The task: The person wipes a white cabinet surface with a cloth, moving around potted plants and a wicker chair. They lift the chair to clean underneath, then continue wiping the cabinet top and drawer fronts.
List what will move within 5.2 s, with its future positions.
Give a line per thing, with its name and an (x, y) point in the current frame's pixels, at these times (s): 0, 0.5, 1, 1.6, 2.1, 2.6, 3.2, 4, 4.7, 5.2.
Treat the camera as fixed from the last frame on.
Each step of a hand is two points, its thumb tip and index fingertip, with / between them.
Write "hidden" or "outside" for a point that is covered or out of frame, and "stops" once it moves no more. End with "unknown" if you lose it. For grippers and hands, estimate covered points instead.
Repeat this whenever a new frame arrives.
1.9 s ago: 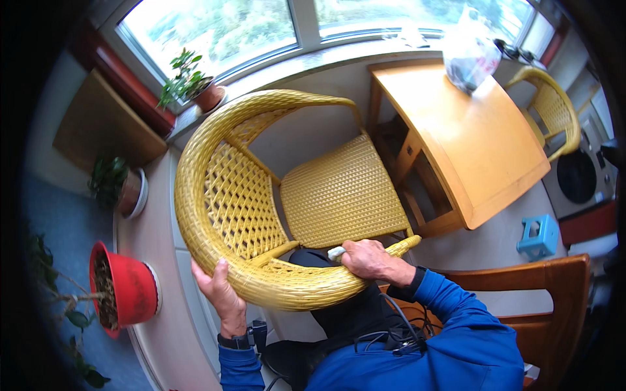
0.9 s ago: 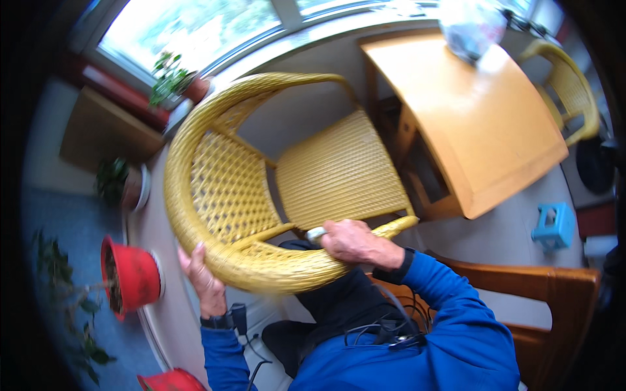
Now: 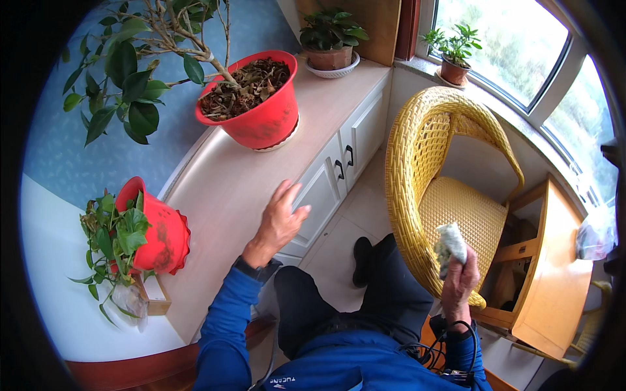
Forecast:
yellow wicker armchair: (445, 195) (445, 195) (445, 195) (445, 195) (445, 195) (444, 192) (436, 183) (417, 179) (415, 183) (422, 184)
pale green cleaning cloth: (450, 246) (356, 219) (359, 140) (293, 207) (345, 276) (467, 285) (425, 261) (507, 183) (512, 197) (520, 209)
left hand: (308, 208)/(298, 184) (270, 228)/(260, 197) (270, 234)/(261, 202) (271, 230)/(261, 198) (272, 225)/(260, 195) (409, 241)/(392, 208) (383, 189)/(375, 167) (391, 228)/(369, 206) (388, 210)/(364, 186) (393, 175)/(378, 154)
right hand: (458, 255)/(457, 244) (362, 217)/(357, 216) (363, 137)/(358, 137) (288, 218)/(287, 212) (346, 284)/(343, 276) (453, 301)/(464, 280) (409, 283)/(429, 262) (511, 180)/(512, 170) (515, 194)/(518, 185) (522, 203)/(525, 196)

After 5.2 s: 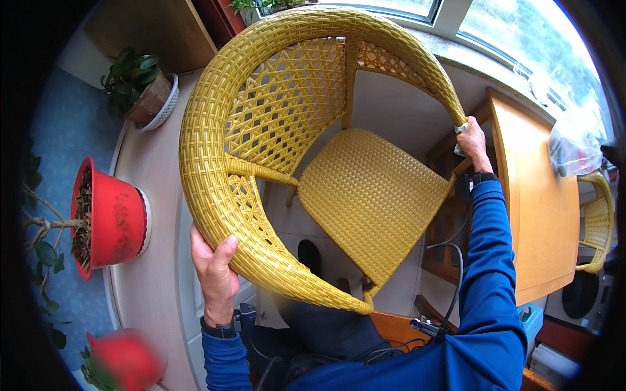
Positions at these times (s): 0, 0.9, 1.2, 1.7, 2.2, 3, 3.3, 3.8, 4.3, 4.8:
yellow wicker armchair: (318, 161) (332, 171) (337, 168) (331, 170) (331, 161) (327, 166) (331, 169) (331, 167) (333, 167) (351, 155)
pale green cleaning cloth: (460, 137) (456, 139) (457, 141) (462, 143) (471, 151) (471, 145) (468, 145) (471, 147) (476, 160) (476, 180)
left hand: (233, 237)/(214, 207) (222, 225)/(208, 202) (248, 248)/(239, 231) (251, 248)/(243, 231) (264, 257)/(247, 240) (247, 254)/(234, 235) (251, 249)/(238, 232) (261, 247)/(246, 233) (266, 234)/(252, 221) (263, 201)/(251, 185)
right hand: (460, 128)/(462, 118) (454, 133)/(458, 126) (455, 133)/(460, 127) (461, 135)/(463, 129) (470, 144)/(473, 137) (467, 142)/(468, 134) (466, 142)/(466, 136) (468, 141)/(469, 133) (474, 154)/(476, 151) (476, 174)/(480, 172)

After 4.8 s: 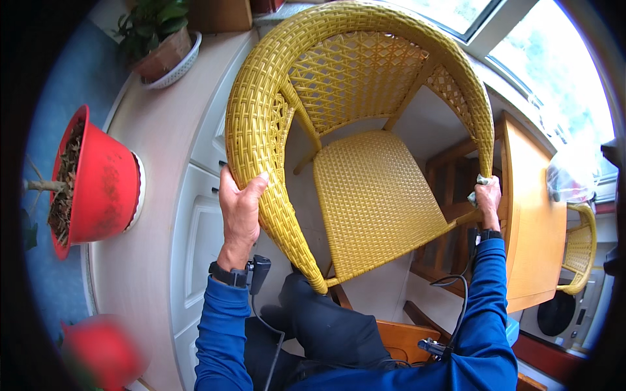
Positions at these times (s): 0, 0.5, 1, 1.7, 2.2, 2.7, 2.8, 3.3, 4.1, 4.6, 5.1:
yellow wicker armchair: (360, 145) (374, 139) (377, 134) (380, 126) (398, 131) (381, 129) (379, 130) (365, 138) stops
pale green cleaning cloth: (478, 187) (477, 207) (466, 229) (463, 224) (471, 226) (466, 214) (461, 222) (197, 183) (236, 47) (256, 101) (262, 142)
left hand: (264, 174)/(251, 157) (283, 191)/(264, 180) (273, 159)/(259, 148) (275, 135)/(262, 125) (261, 185)/(240, 163) (198, 302)/(186, 286) (177, 307)/(164, 293) (155, 266)/(131, 244) (168, 269)/(144, 243) (166, 280)/(142, 251) (164, 279)/(140, 250)
right hand: (479, 181)/(483, 180) (481, 205)/(487, 199) (467, 227)/(478, 220) (464, 223)/(477, 218) (471, 224)/(482, 217) (466, 218)/(478, 206) (463, 225)/(475, 209) (202, 165)/(195, 164) (231, 52)/(232, 51) (256, 89)/(254, 91) (260, 134)/(256, 137)

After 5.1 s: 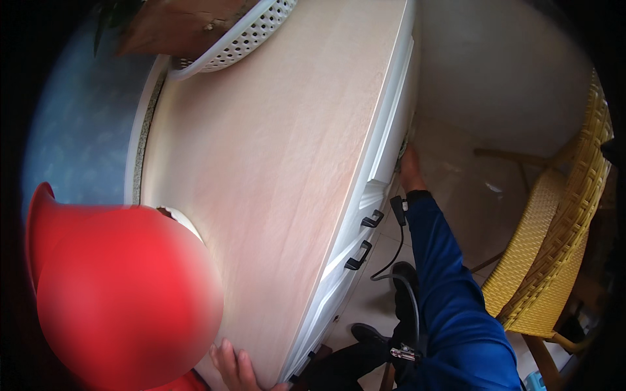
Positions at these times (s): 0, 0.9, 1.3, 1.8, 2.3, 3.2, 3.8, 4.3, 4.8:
pale green cleaning cloth: (405, 147) (402, 133) (389, 186) (382, 187) (356, 229) (378, 222) (383, 212) (377, 211) (381, 207)
left hand: (284, 384)/(241, 351) (275, 383)/(231, 346) (274, 386)/(230, 350) (275, 371)/(238, 338) (277, 367)/(239, 334) (275, 377)/(237, 343) (276, 388)/(232, 352) (277, 376)/(240, 345) (282, 370)/(241, 340)
right hand: (406, 137)/(395, 136) (399, 133)/(402, 121) (392, 178)/(381, 178) (382, 180)/(372, 182) (342, 248)/(356, 213) (375, 224)/(369, 224) (386, 199)/(375, 203) (385, 192)/(371, 196) (371, 207)/(366, 212)

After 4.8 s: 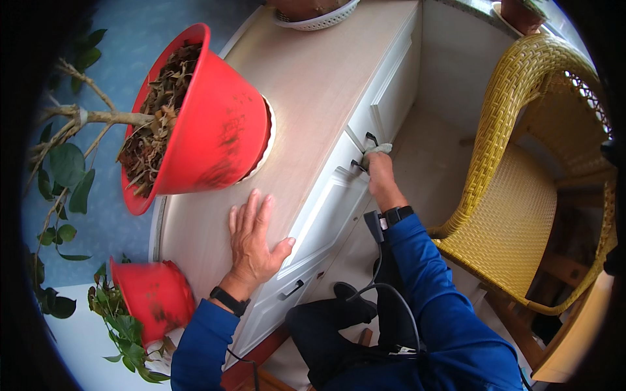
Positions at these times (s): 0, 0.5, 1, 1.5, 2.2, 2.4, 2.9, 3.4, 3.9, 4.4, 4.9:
pale green cleaning cloth: (376, 152) (350, 138) (354, 175) (366, 148) (378, 174) (380, 179) (368, 181) (336, 161) (306, 212) (302, 200) (307, 199)
left hand: (286, 242)/(267, 197) (287, 239)/(267, 195) (285, 239)/(265, 195) (283, 240)/(264, 195) (281, 251)/(265, 202) (283, 255)/(265, 205) (287, 245)/(266, 200) (294, 227)/(271, 186) (274, 283)/(257, 254) stops
right hand: (369, 151)/(365, 155) (337, 163)/(340, 144) (348, 184)/(348, 178) (359, 157)/(358, 154) (372, 173)/(369, 176) (375, 178)/(372, 180) (362, 182)/(359, 186) (324, 180)/(333, 181) (303, 218)/(308, 207) (298, 210)/(305, 200) (306, 200)/(314, 192)

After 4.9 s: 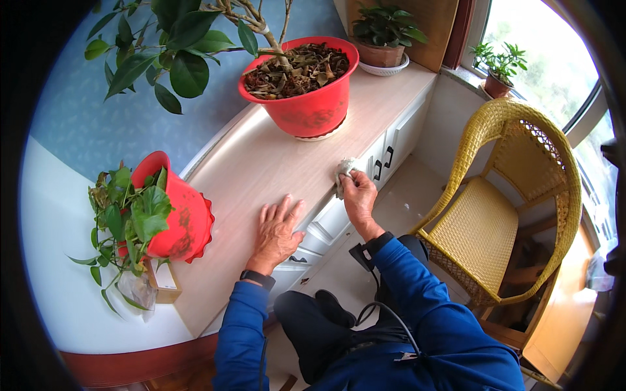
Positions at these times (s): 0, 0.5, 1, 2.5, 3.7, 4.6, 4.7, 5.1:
pale green cleaning cloth: (344, 173) (341, 191) (356, 166) (369, 149) (358, 174) (369, 208) (367, 213) (351, 231)
left hand: (301, 233)/(300, 202) (300, 232)/(301, 201) (298, 233)/(300, 202) (293, 234)/(296, 202) (286, 239)/(291, 206) (274, 256)/(276, 222) stops
right hand: (346, 172)/(349, 171) (346, 182)/(345, 186) (355, 168)/(355, 169) (364, 155)/(364, 154) (356, 182)/(355, 182) (368, 211)/(367, 210) (361, 217)/(360, 216) (352, 225)/(347, 228)

